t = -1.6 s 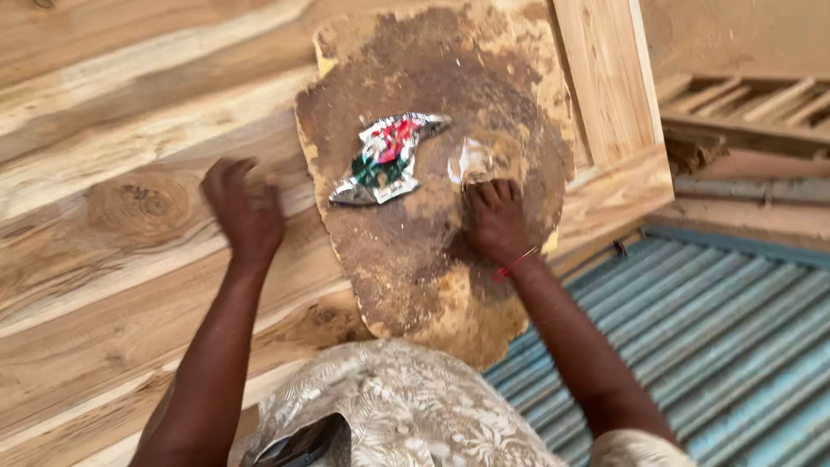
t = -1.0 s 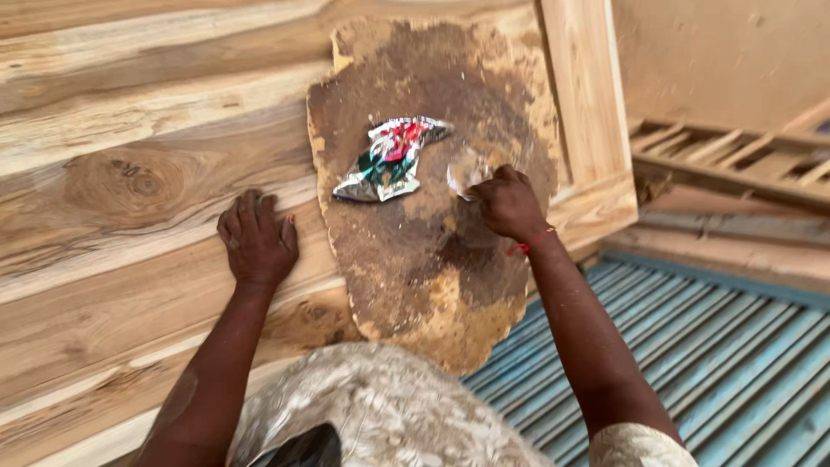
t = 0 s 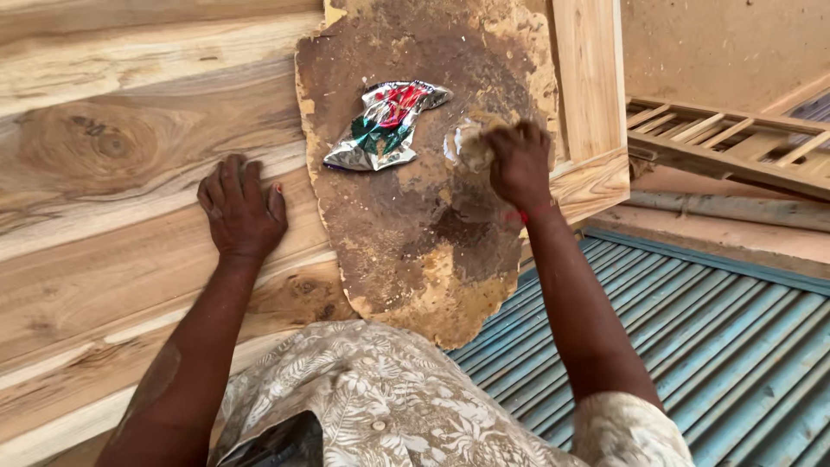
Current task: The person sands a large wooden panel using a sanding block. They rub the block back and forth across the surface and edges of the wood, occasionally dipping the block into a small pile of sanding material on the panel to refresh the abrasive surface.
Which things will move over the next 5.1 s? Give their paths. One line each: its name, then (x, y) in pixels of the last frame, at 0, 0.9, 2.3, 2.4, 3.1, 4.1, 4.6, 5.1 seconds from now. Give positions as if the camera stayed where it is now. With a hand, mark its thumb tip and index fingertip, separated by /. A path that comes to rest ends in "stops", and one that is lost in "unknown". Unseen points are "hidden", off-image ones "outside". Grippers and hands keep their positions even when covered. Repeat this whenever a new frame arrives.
small flat scraper-like sanding block: (482, 144) (492, 138) (471, 140) (467, 153) (467, 146) (396, 222) (143, 247) outside
left hand: (277, 190)/(256, 167) (279, 189)/(257, 168) (278, 193)/(257, 169) (277, 190)/(254, 166) (277, 196)/(258, 170) outside outside outside
right hand: (499, 156)/(483, 136) (500, 143)/(494, 130) (461, 174)/(458, 151) (453, 187)/(451, 162) (469, 168)/(465, 152) (407, 228)/(399, 194) (157, 248)/(122, 208) outside

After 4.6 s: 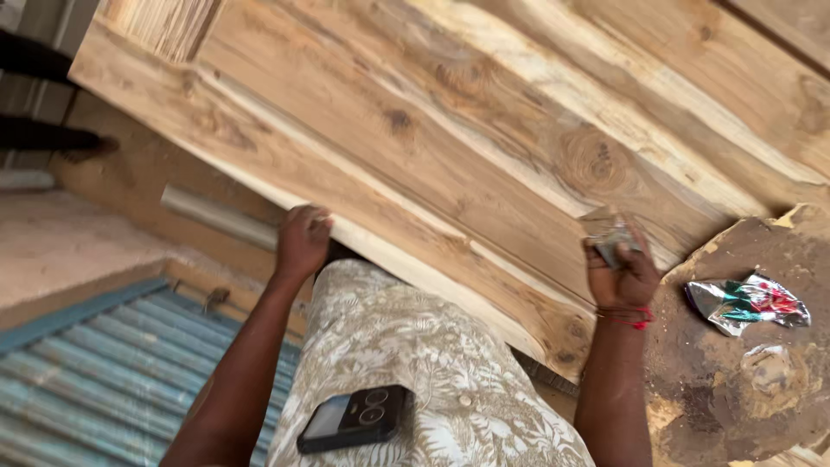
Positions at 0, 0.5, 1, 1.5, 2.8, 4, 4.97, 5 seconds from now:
small flat scraper-like sanding block: (608, 237) (463, 64) (459, 24) (453, 38) (341, 44) outside outside outside
left hand: (331, 218)/(324, 211) (243, 145)/(244, 142) (233, 126)/(242, 130) (239, 134)/(246, 139) (235, 121)/(245, 129) (70, 100)/(83, 111) (38, 66)/(49, 74) (40, 62)/(49, 70)
right hand: (628, 248)/(624, 212) (466, 70)/(459, 51) (464, 27)/(453, 18) (457, 43)/(453, 39) (350, 47)/(342, 30) outside outside outside

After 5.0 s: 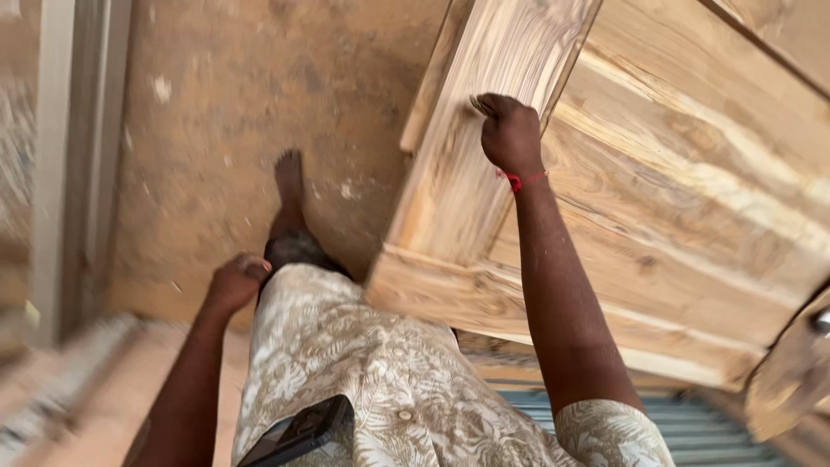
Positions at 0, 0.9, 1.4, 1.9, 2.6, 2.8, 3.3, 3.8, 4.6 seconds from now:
small flat scraper-like sanding block: (482, 105) (542, 28) outside outside outside outside outside outside outside
left hand: (260, 267)/(265, 268) (109, 54)/(108, 53) outside outside outside outside outside outside outside
right hand: (495, 117)/(482, 98) (552, 41)/(553, 12) outside outside outside outside outside outside outside

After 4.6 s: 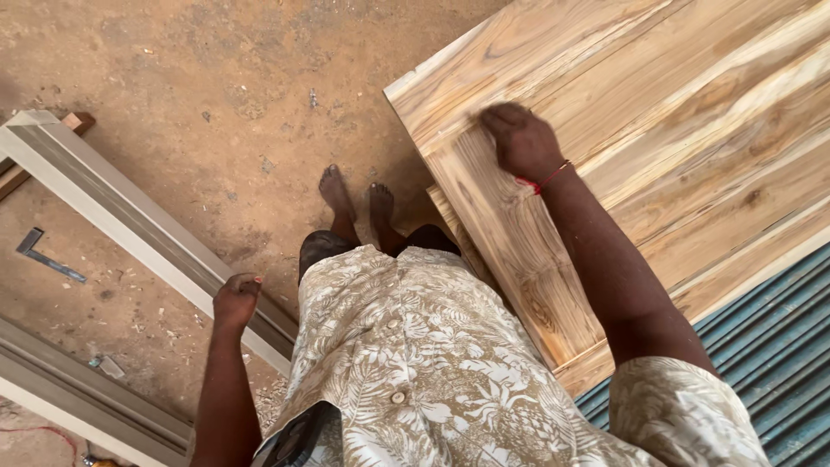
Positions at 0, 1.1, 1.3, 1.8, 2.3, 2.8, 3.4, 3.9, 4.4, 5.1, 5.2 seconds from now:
small flat scraper-like sanding block: (484, 119) (427, 160) (439, 173) (480, 150) (472, 116) (452, 94) (487, 37) (508, 33) outside outside outside
left hand: (258, 277)/(254, 277) (252, 255)/(248, 253) (246, 244)/(243, 243) (197, 239)/(194, 240) (199, 95)/(195, 94) outside outside outside outside outside outside
right hand: (498, 138)/(479, 127) (424, 181)/(422, 159) (451, 179)/(431, 163) (482, 155)/(478, 136) (473, 135)/(472, 107) (445, 100)/(454, 83) (481, 54)/(497, 31) (498, 32)/(520, 32) outside outside outside

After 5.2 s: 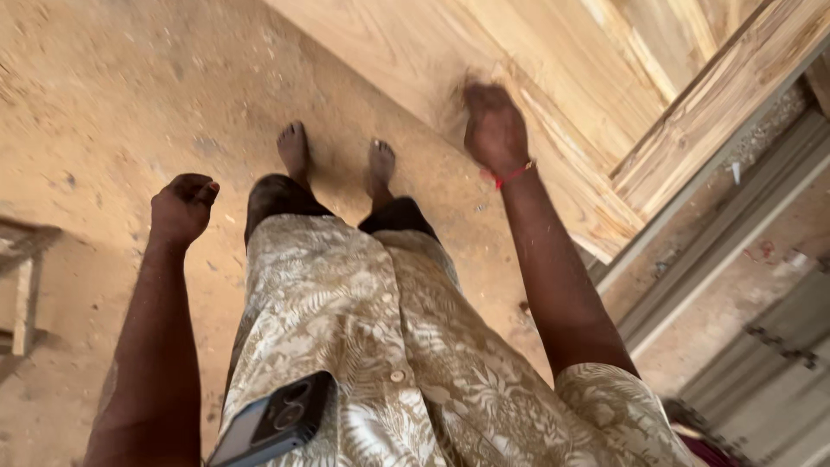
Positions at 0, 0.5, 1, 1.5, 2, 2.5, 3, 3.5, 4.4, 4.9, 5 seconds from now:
small flat scraper-like sanding block: (472, 88) (497, 95) (477, 122) (458, 143) (460, 144) (480, 128) (480, 165) (487, 142) (493, 172) (503, 165) (512, 150)
left hand: (216, 188)/(207, 188) (239, 234)/(232, 235) (267, 225)/(260, 225) (269, 238)/(261, 237) (280, 254)/(274, 256) (285, 260)/(279, 261) (291, 254)/(285, 255) (291, 255)/(285, 257) (293, 250)/(287, 251) (297, 244)/(291, 245) (297, 241)/(291, 241)
right hand: (481, 118)/(467, 95) (509, 117)/(493, 102) (486, 145)/(470, 127) (470, 171)/(456, 149) (474, 163)/(458, 152) (499, 145)/(477, 139) (491, 182)/(478, 169) (502, 154)/(482, 144) (509, 192)/(497, 176) (517, 176)/(500, 165) (524, 163)/(505, 150)

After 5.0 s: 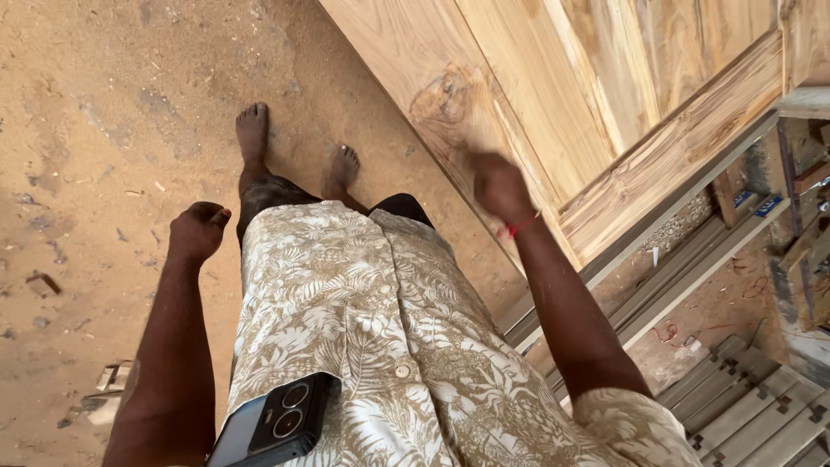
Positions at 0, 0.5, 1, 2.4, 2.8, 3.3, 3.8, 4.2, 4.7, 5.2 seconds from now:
small flat scraper-like sanding block: (473, 158) (467, 143) (473, 137) (471, 119) (444, 107) (453, 95) (473, 105) (446, 65) (428, 44) (427, 47)
left hand: (227, 210)/(220, 211) (229, 219)/(222, 220) (226, 215)/(220, 217) (224, 220)/(217, 221) (224, 227)/(216, 228) (224, 226)/(217, 227) (221, 233)/(215, 234) (228, 233)/(221, 233) (219, 237)/(213, 239) (217, 231)/(212, 233)
right hand: (483, 173)/(466, 157) (473, 157)/(460, 143) (482, 147)/(465, 147) (482, 134)/(475, 122) (448, 136)/(440, 113) (453, 119)/(452, 115) (489, 111)/(467, 100) (454, 93)/(446, 81) (441, 58)/(427, 39) (438, 63)/(423, 47)

